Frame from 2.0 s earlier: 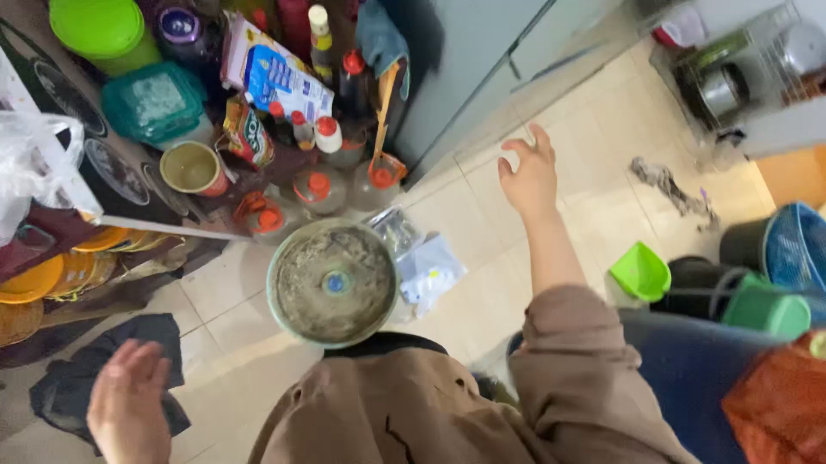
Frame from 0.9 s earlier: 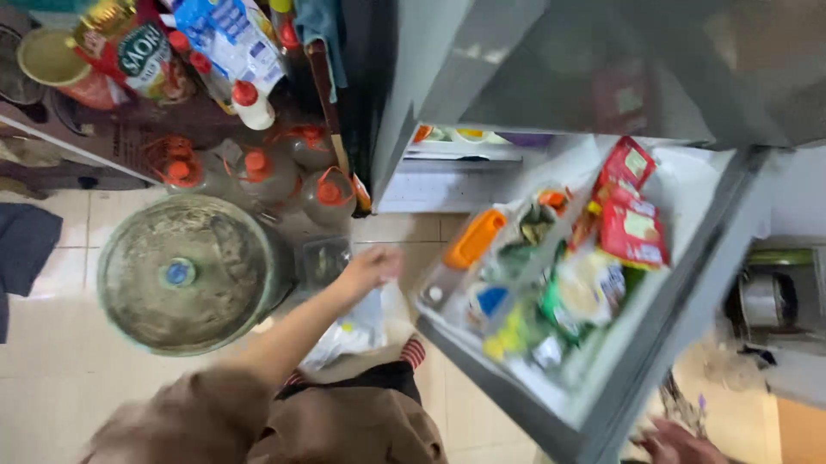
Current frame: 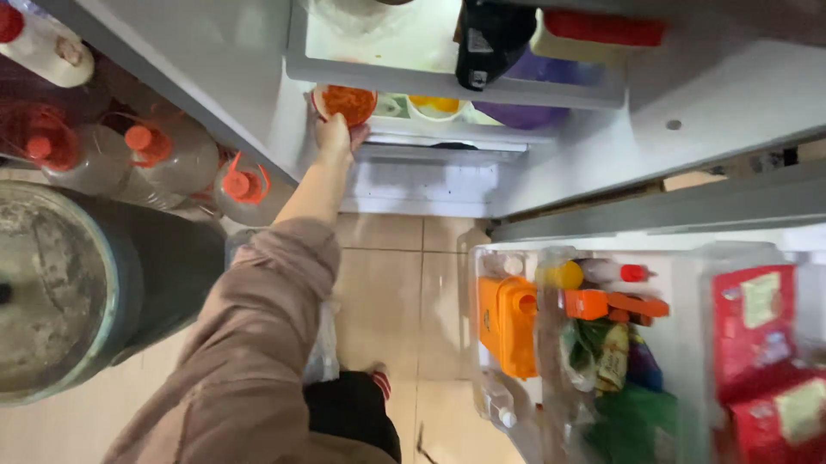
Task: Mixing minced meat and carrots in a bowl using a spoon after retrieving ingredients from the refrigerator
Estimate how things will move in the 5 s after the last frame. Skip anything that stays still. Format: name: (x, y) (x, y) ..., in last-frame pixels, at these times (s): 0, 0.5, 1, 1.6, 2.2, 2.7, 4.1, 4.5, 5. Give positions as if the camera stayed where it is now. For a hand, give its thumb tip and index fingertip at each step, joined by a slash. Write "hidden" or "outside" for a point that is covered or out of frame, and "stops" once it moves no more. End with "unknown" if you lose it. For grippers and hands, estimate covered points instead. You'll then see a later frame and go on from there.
red bowl of chopped carrots: (345, 103) (363, 259) hidden hidden hidden hidden hidden hidden hidden
left hand: (344, 116)/(332, 104) (332, 295)/(315, 242) unknown

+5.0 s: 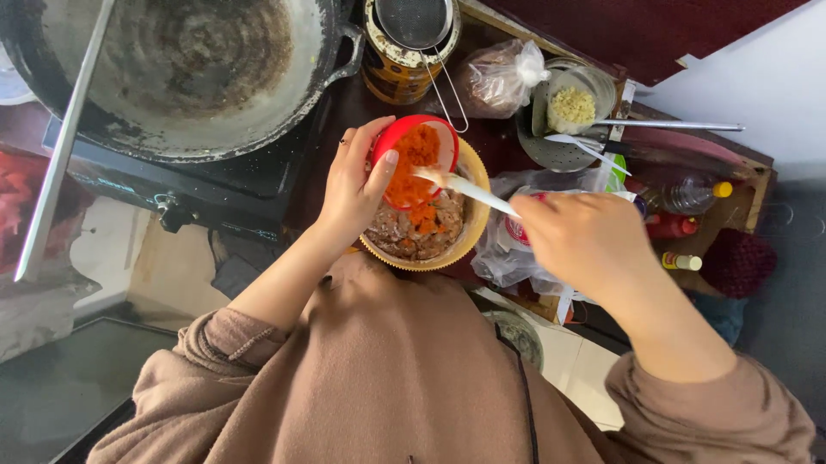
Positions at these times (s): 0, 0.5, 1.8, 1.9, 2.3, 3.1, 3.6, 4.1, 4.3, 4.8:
red bowl of chopped carrots: (414, 161) (408, 160) (406, 170) (402, 167) (409, 169) (387, 161) (421, 238) (494, 420) outside outside
white plastic spoon: (467, 188) (477, 202) (464, 226) (473, 225) (453, 222) (429, 217) (468, 257) (468, 257) (468, 257) hidden
left hand: (394, 153)/(391, 121) (390, 154)/(385, 118) (388, 163)/(381, 130) (384, 162)/(377, 130) (397, 170)/(387, 136) (333, 162)/(348, 150) (397, 275)/(373, 206) (470, 435)/(476, 371) outside/(522, 430) outside
right hand: (530, 210)/(521, 212) (555, 228)/(528, 216) (537, 250)/(508, 235) (550, 258)/(520, 240) (501, 241)/(491, 235) (463, 247)/(459, 241) (522, 326)/(537, 308) outside outside outside

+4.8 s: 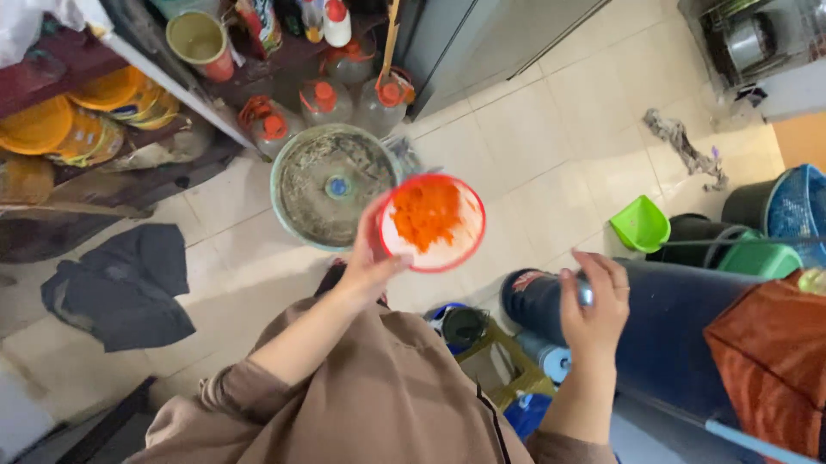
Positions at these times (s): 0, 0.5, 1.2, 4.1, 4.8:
grey lower refrigerator door: (510, 54) (510, 54) (510, 54) (691, 46) (541, 75)
red bowl of chopped carrots: (431, 223) (516, 94) (575, 30) (464, 13) hidden
left hand: (407, 256)/(380, 194) (484, 153)/(455, 103) (547, 94)/(494, 69) (447, 203)/(436, 203) (261, 431)/(250, 426)
right hand: (564, 271)/(573, 257) (629, 188)/(637, 171) (576, 19)/(575, 5) (728, 134)/(761, 107) (508, 72)/(519, 31)

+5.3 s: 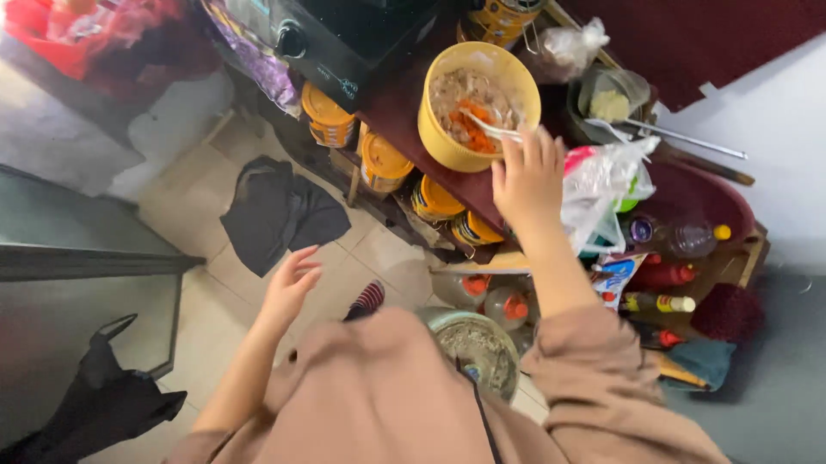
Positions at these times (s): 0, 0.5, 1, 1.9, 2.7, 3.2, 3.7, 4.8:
white plastic spoon: (490, 128) (518, 115) (478, 105) (514, 105) (502, 94) (519, 101) (534, 113) (453, 106)
left hand: (317, 271)/(312, 245) (415, 112)/(415, 93) (425, 93)/(430, 68) (429, 92)/(433, 66) (431, 100)/(432, 74) (431, 99)/(432, 70) (433, 100)/(432, 74) (432, 97)/(432, 67)
right hand: (494, 163)/(505, 139) (534, 133)/(546, 145) (490, 119)/(495, 142) (512, 130)/(514, 143) (516, 120)/(518, 122) (535, 125)/(539, 135) (542, 138)/(547, 147) (463, 123)/(465, 126)

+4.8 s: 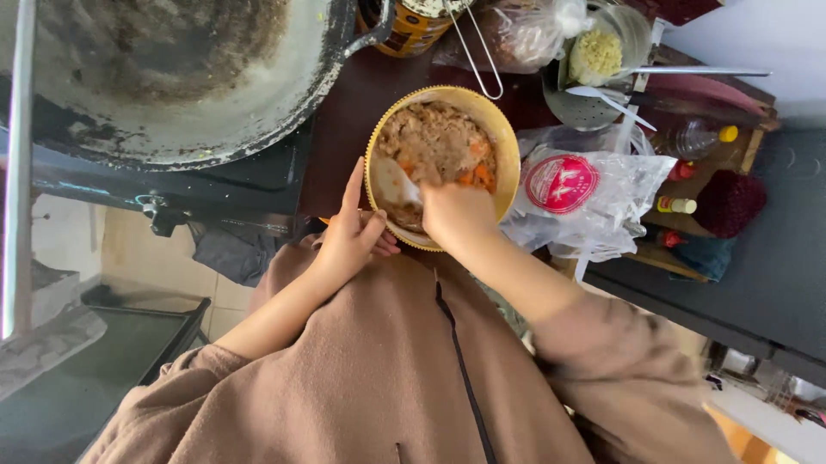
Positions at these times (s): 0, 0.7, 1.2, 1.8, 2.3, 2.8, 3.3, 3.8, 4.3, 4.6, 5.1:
white plastic spoon: (407, 188) (439, 193) (397, 159) (421, 179) (432, 211) (442, 218) (450, 225) (481, 185) (489, 172) (481, 195) (443, 224)
right hand: (428, 215)/(431, 209) (482, 220)/(483, 225) (421, 165)/(423, 167) (442, 189)/(449, 201) (452, 233)/(456, 236) (495, 194)/(498, 211) (450, 220)/(456, 238) (509, 198)/(505, 217) (530, 192)/(534, 202) (506, 218)/(511, 222) (452, 218)/(445, 229)

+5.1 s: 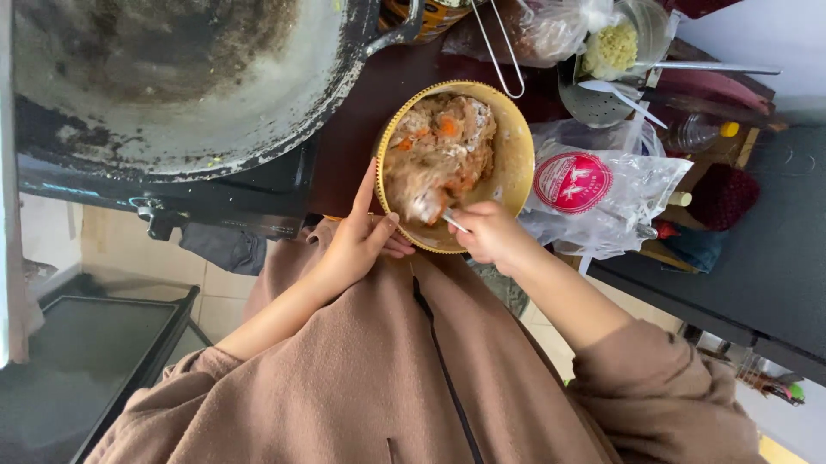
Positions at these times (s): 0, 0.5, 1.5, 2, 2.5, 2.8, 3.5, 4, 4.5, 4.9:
white plastic spoon: (453, 223) (496, 190) (473, 190) (450, 172) (473, 119) (407, 166) (416, 169) (506, 130) (436, 206) (469, 123)
right hand: (462, 217)/(455, 228) (513, 228)/(515, 230) (508, 217)/(509, 218) (483, 205)/(484, 212) (489, 151)/(492, 161) (429, 177)/(431, 178) (452, 202)/(450, 189) (524, 167)/(530, 175) (485, 214)/(486, 210) (504, 150)/(515, 150)

